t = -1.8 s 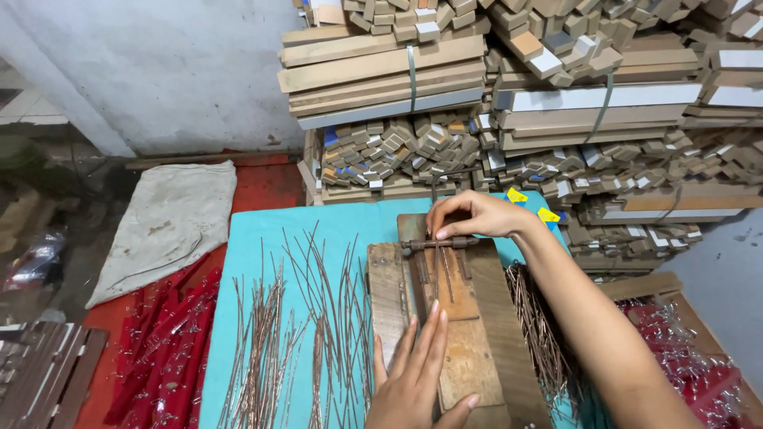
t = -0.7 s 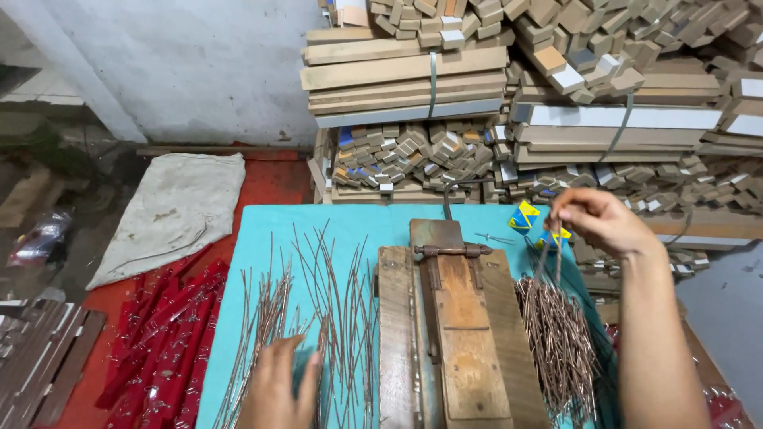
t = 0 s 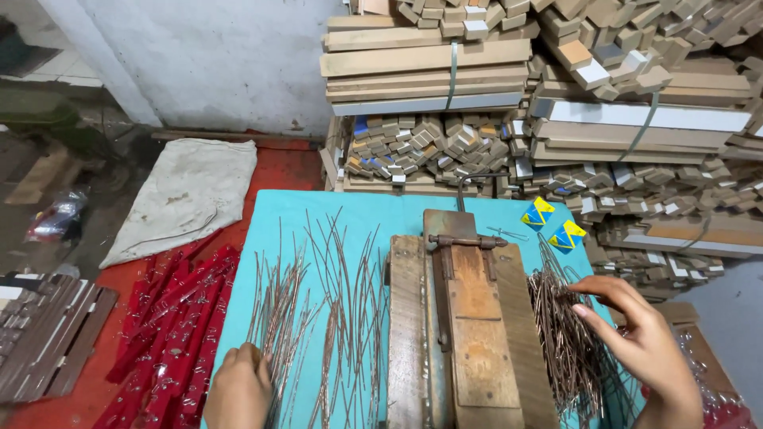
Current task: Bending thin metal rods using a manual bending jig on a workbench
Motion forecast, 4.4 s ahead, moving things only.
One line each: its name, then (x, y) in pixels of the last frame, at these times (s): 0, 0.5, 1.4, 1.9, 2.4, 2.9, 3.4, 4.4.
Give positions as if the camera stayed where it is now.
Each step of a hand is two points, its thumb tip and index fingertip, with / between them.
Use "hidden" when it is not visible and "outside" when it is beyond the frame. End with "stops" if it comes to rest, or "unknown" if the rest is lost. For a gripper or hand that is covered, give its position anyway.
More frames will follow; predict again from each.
small bunch of thin copper rods: hidden (256, 340) (283, 340) (552, 276) (566, 248) (568, 226) (569, 223) (569, 217)
left hand: (267, 357)/(257, 368) (259, 355)/(257, 356) (293, 353)/(284, 333) (527, 305)/(538, 290) (530, 289)/(536, 270) (522, 296)/(529, 262) (517, 296)/(520, 274) (515, 302)/(528, 291)
right hand: (581, 311)/(571, 292) (571, 341)/(562, 315) (513, 347)/(498, 328) (546, 301)/(534, 245) (555, 256)/(549, 241) (564, 233)/(552, 221) (551, 252)/(537, 222) (562, 239)/(546, 221)

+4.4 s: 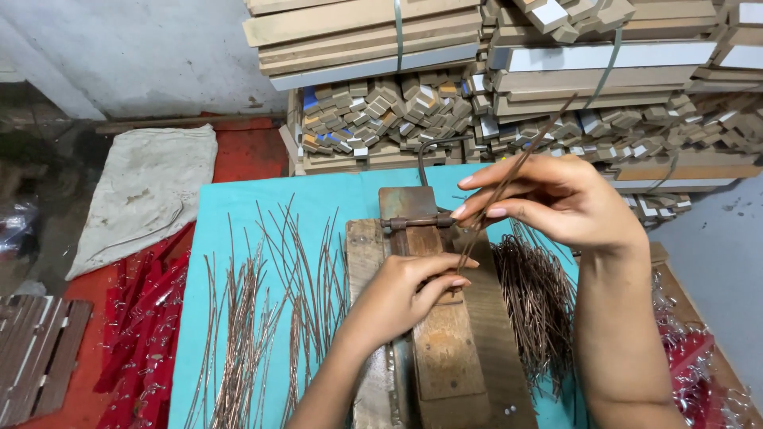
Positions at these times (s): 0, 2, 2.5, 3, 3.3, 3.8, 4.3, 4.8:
small bunch of thin copper rods: (507, 182) hidden hidden hidden hidden (453, 142) (429, 125) (424, 135)
left hand: (460, 280)/(474, 265) (419, 290)/(439, 297) unknown

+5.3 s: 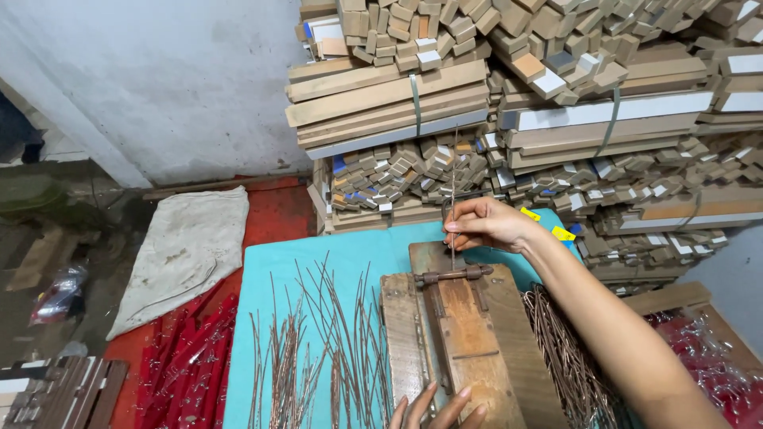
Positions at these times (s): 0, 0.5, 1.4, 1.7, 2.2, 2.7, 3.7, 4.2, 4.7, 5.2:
curved metal jig lever: (446, 212) (446, 212) (446, 212) (446, 212) (446, 212) (446, 212) (502, 141) (557, 333) (562, 247) (460, 111)
small bunch of thin copper rods: (453, 205) (446, 239) (439, 238) (441, 257) (452, 282) (463, 298) stops
left hand: outside/(486, 398) (485, 421)/(474, 362) (481, 375)/(469, 321) (485, 382)/(478, 322) (486, 391)/(482, 332) (487, 395)/(477, 338) (484, 382)/(461, 319) (487, 395)/(479, 334) (492, 411)/(477, 344) (484, 391)/(472, 334)
right hand: (448, 228)/(448, 231) (445, 255)/(435, 256) (430, 206)/(428, 215) (428, 226)/(426, 234) (435, 239)/(431, 248) (451, 210)/(447, 216) (532, 118)/(544, 113) outside (603, 369)/(634, 369) (448, 114)/(447, 108)

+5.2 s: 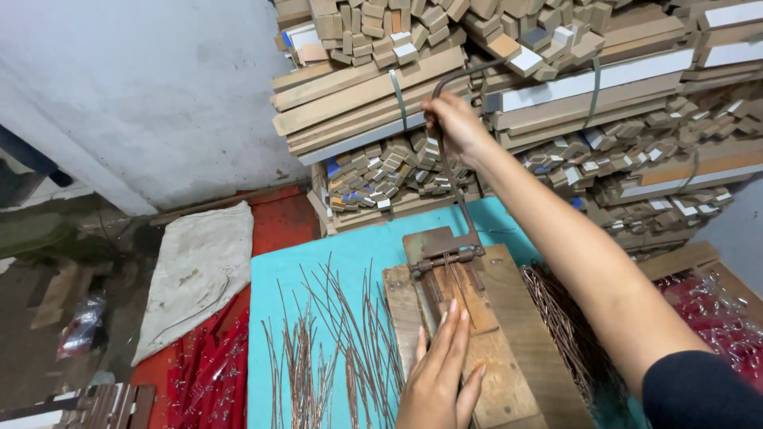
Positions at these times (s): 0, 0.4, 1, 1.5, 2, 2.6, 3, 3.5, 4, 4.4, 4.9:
curved metal jig lever: (436, 101) (442, 91) (444, 203) stops
small bunch of thin copper rods: (454, 284) (454, 284) (454, 284) (459, 287) (446, 257) (536, 276) hidden hidden hidden hidden hidden
small bunch of thin copper rods: hidden hidden hidden hidden hidden hidden hidden (297, 395) (322, 352) (452, 226) (506, 217)
left hand: (485, 368)/(467, 314) (472, 342)/(476, 321) (477, 353)/(475, 324) (459, 347)/(473, 323) (453, 355)/(466, 324) (329, 409)/(301, 390) (311, 410)/(309, 402) (294, 414)/(300, 413) (325, 381)/(323, 364) (436, 289)/(439, 277) (483, 284)/(477, 264)
right hand: (424, 106)/(424, 100) (429, 86)/(423, 80) (435, 197)/(439, 199) (458, 258)/(442, 259) (455, 219)/(450, 222) (560, 258)/(549, 264) (546, 287)/(528, 269) (572, 314)/(556, 287) (539, 334)/(519, 316) (522, 280)/(493, 229) (492, 254)/(489, 240)

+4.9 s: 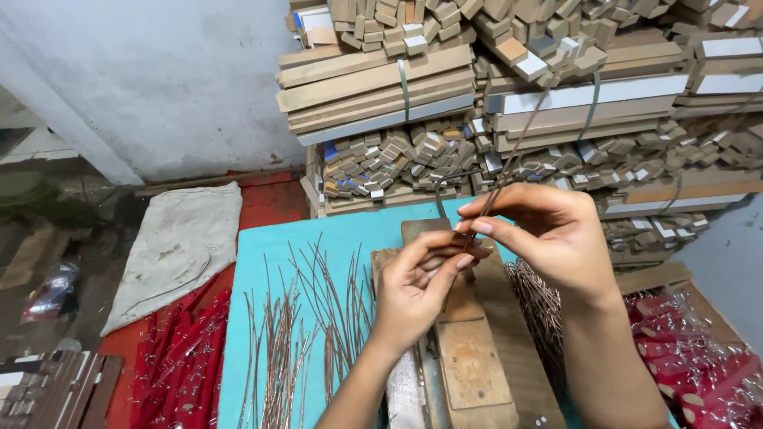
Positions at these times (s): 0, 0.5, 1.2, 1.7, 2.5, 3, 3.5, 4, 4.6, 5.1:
curved metal jig lever: (438, 189) (438, 189) (438, 189) (438, 189) (438, 189) (438, 189) (438, 189) (432, 189) (459, 84) (546, 249)
small bunch of thin copper rods: (494, 197) (484, 208) (452, 207) (442, 156) (435, 186) (430, 226) (429, 233) (445, 276) stops
left hand: (465, 262)/(461, 242) (460, 287)/(461, 271) (446, 276)/(455, 262) (403, 295)/(408, 264) (410, 316)/(414, 283) (440, 330)/(444, 282) (442, 335)/(448, 287) (455, 363)/(455, 285) (462, 356)/(440, 271) (473, 392)/(455, 298)
right hand: (477, 230)/(475, 216) (468, 246)/(460, 236) (446, 230)/(446, 230) (444, 158)/(438, 154) (432, 182)/(431, 183) (432, 228)/(429, 228) (435, 217)/(427, 219) (427, 168)/(427, 185) (478, 69)/(478, 53) (577, 323)/(601, 327)

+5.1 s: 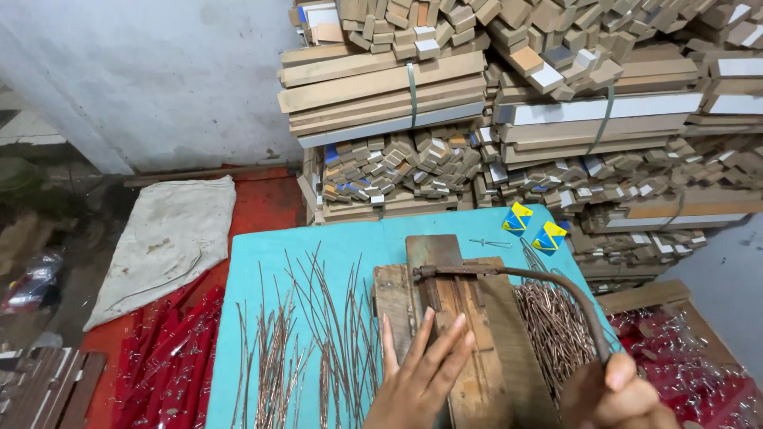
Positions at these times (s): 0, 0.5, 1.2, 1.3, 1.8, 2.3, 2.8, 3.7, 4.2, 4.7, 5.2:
curved metal jig lever: (578, 294) (562, 319) (505, 130) (486, 115) (440, 202) stops
small bunch of thin copper rods: (460, 304) (460, 304) (460, 304) (460, 304) (460, 304) (452, 298) (446, 270) (546, 268) hidden hidden hidden
left hand: outside/(470, 336) outside/(485, 349) outside/(472, 349) (478, 428)/(471, 348) outside/(460, 343) (473, 421)/(458, 340) (473, 418)/(428, 334) (397, 384)/(360, 332) (300, 393)/(269, 364) (275, 391)/(275, 396) (286, 373)/(285, 371)
right hand: (615, 386)/(639, 387) outside (519, 65)/(527, 103) (481, 74)/(482, 81) (436, 225)/(426, 227) (454, 261)/(440, 265) (472, 227)/(465, 228) (537, 271)/(528, 251) (511, 309)/(523, 262) (537, 324)/(544, 275) (534, 337)/(532, 286)

